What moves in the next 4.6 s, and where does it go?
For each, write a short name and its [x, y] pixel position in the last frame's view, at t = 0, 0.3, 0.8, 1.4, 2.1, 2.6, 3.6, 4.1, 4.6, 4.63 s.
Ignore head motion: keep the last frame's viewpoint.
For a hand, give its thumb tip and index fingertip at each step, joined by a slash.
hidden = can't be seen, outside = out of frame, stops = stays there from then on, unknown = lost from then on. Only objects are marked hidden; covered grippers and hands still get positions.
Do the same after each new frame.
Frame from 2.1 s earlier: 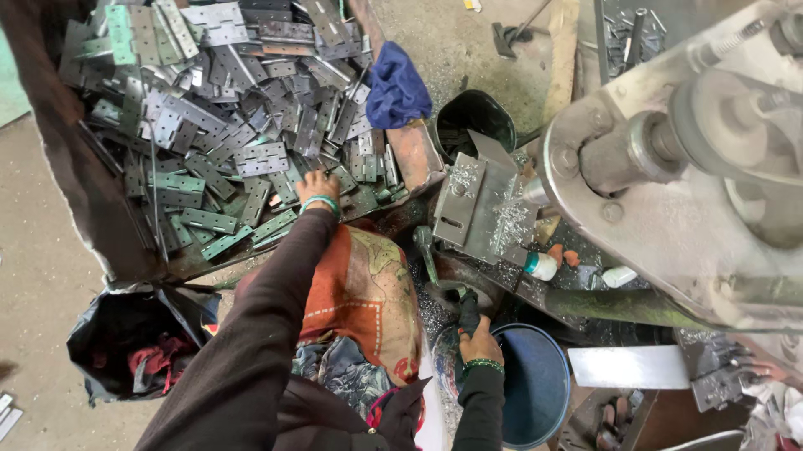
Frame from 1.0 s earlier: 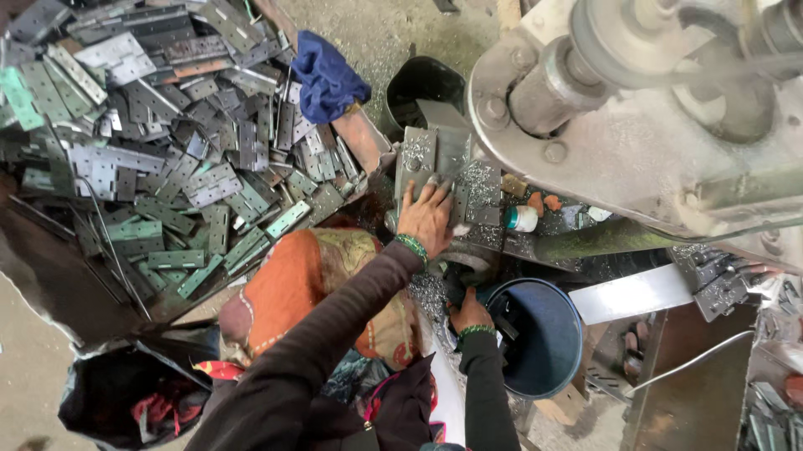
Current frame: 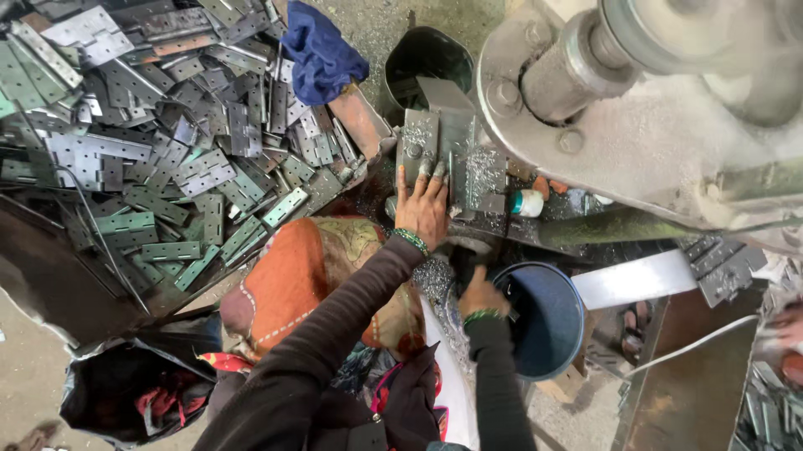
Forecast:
steel hinge: [444, 178] [445, 174] [450, 159] [449, 162] [448, 144] [448, 134] [447, 173] [444, 173] [447, 162] [447, 161]
left hand: [445, 213]/[444, 179] [445, 214]/[444, 179] [454, 189]/[446, 158] [445, 192]/[446, 165] [448, 175]/[448, 148] [454, 161]/[447, 139] [454, 213]/[456, 191] [444, 208]/[444, 170] [448, 195]/[446, 163] [448, 194]/[446, 161]

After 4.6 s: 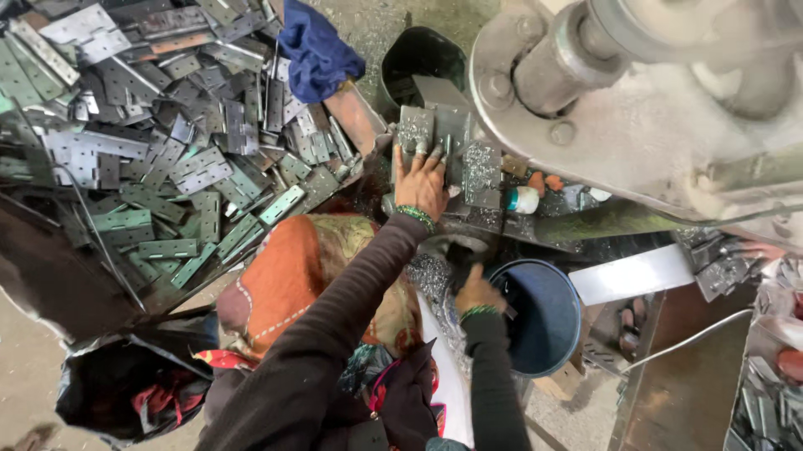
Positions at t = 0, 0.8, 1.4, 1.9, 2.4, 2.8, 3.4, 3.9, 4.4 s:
steel hinge: [443, 159] [442, 144] [447, 133] [432, 128] hidden hidden hidden hidden hidden
steel hinge: hidden hidden hidden hidden [242, 141] [246, 154] [437, 189] [440, 170] [440, 172]
left hand: [445, 192]/[442, 160] [440, 183]/[439, 156] [451, 178]/[450, 159] [451, 174]/[447, 141] [261, 139]/[223, 136] [254, 142]/[241, 139] [438, 214]/[449, 187] [440, 196]/[439, 169] [437, 201]/[439, 181]
right hand: [460, 289]/[478, 269] [445, 293]/[465, 268] [447, 287]/[460, 270] [470, 282]/[486, 264] [467, 283]/[484, 265] [461, 287]/[482, 265] [449, 288]/[471, 264] [465, 283]/[481, 267] [469, 287]/[483, 268]

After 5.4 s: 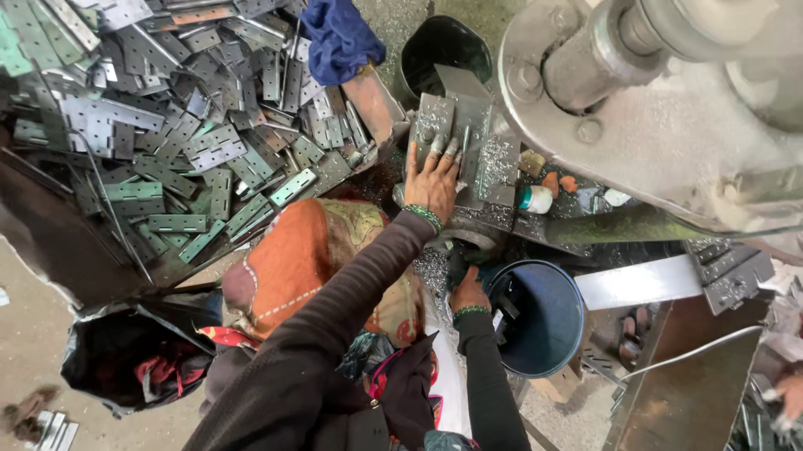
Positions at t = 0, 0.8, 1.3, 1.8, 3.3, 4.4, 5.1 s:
cloth-wrapped drill feed lever: [458, 267] [470, 259] [468, 261] [455, 268] [468, 250] [464, 264] [468, 254]
steel hinge: [459, 148] [459, 128] [463, 123] [463, 124] [451, 162] [455, 146] [458, 137]
left hand: [452, 182]/[457, 153] [453, 162]/[456, 139] [449, 147]/[460, 124] [459, 148]/[466, 121] [448, 197]/[448, 166] [449, 182]/[454, 154] [451, 171]/[452, 150]
right hand: [455, 287]/[475, 265] [476, 285]/[489, 261] [470, 287]/[484, 267] [451, 282]/[464, 268] [469, 275]/[484, 260] [459, 281]/[480, 262] [469, 280]/[485, 264]

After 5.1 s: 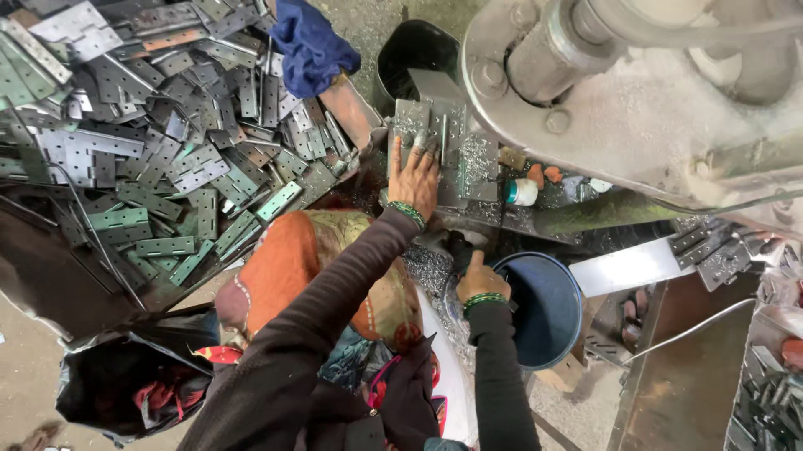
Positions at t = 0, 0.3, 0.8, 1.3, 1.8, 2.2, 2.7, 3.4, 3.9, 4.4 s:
cloth-wrapped drill feed lever: [460, 253] [449, 267] [449, 265] [461, 259] [470, 259] [471, 258] [456, 259] [451, 263] stops
steel hinge: [439, 139] [439, 137] [442, 123] [434, 127] [209, 148] hidden hidden hidden hidden hidden
steel hinge: hidden hidden hidden hidden hidden [172, 176] [221, 209] [441, 167] [452, 212] [448, 225]
left hand: [435, 173]/[434, 152] [434, 177]/[433, 155] [446, 165]/[444, 135] [449, 163]/[450, 132] [246, 167]/[207, 137] [201, 175]/[171, 156] [239, 198]/[215, 189] [433, 193]/[447, 167] [448, 248]/[457, 219] [448, 258]/[457, 238]
right hand: [464, 279]/[479, 262] [449, 283]/[468, 263] [444, 283]/[461, 259] [462, 279]/[478, 258] [468, 281]/[482, 262] [465, 281]/[482, 263] [451, 278]/[471, 259] [445, 278]/[465, 259] stops

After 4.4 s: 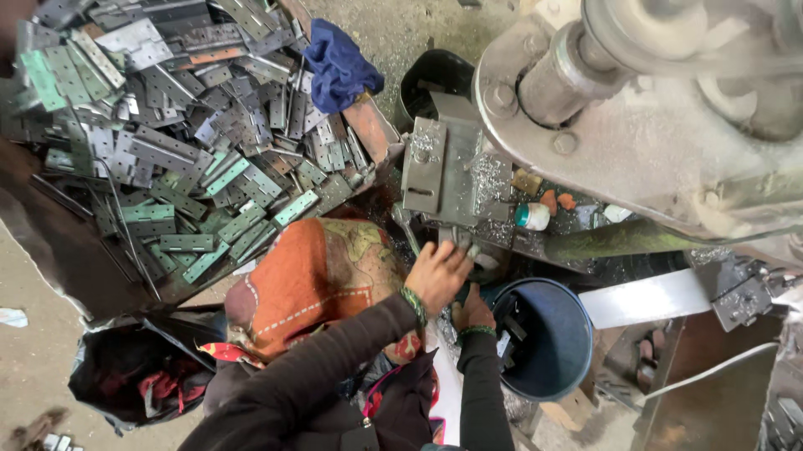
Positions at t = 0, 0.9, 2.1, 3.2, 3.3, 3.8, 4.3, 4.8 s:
cloth-wrapped drill feed lever: [462, 292] [457, 292] [462, 287] [469, 276] [468, 276] [466, 282] [471, 273] [471, 283]
steel hinge: [459, 246] [453, 183] [458, 158] [457, 206] [455, 210] [456, 193] [451, 186] [453, 179]
left hand: [457, 278]/[468, 258] [454, 213]/[452, 189] [460, 190]/[457, 167] [443, 234]/[456, 205] [441, 228]/[457, 216] [470, 225]/[468, 207] [452, 216]/[449, 190] [455, 212]/[450, 182]
right hand: [453, 304]/[474, 282] [453, 304]/[470, 288] [457, 305]/[477, 281] [465, 299]/[486, 282] [465, 299]/[486, 279] [460, 298]/[479, 281] [474, 296]/[491, 279] [469, 309]/[488, 288]

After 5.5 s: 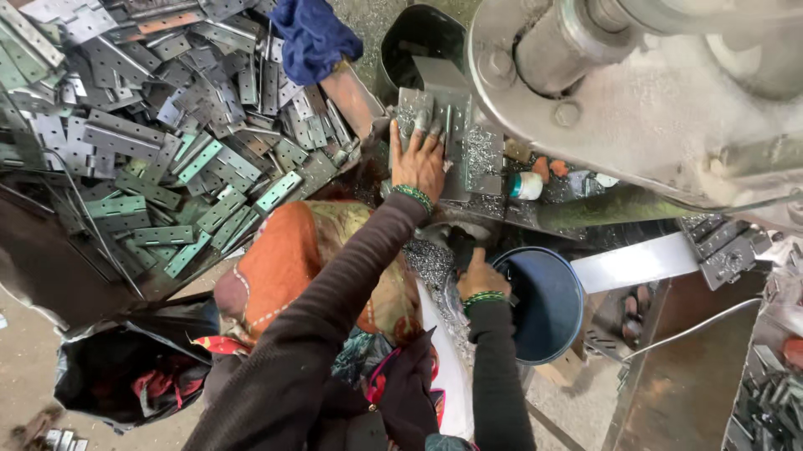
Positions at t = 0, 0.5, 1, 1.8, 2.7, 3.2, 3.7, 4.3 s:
greenish steel hinge: [163, 236] [163, 236] [163, 236] [163, 236] [166, 226] [420, 174] [443, 157] [444, 141]
left hand: [443, 160]/[440, 137] [442, 153]/[442, 130] [439, 162]/[442, 140] [305, 182]/[302, 162] [197, 228]/[193, 209] [413, 190]/[436, 181] [448, 191]/[442, 160] [451, 174]/[443, 145]
right hand: [463, 276]/[481, 255] [464, 275]/[479, 258] [443, 268]/[462, 250] [466, 265]/[483, 246] [459, 267]/[481, 246] [454, 274]/[474, 254] [470, 273]/[486, 256] [469, 278]/[483, 258]

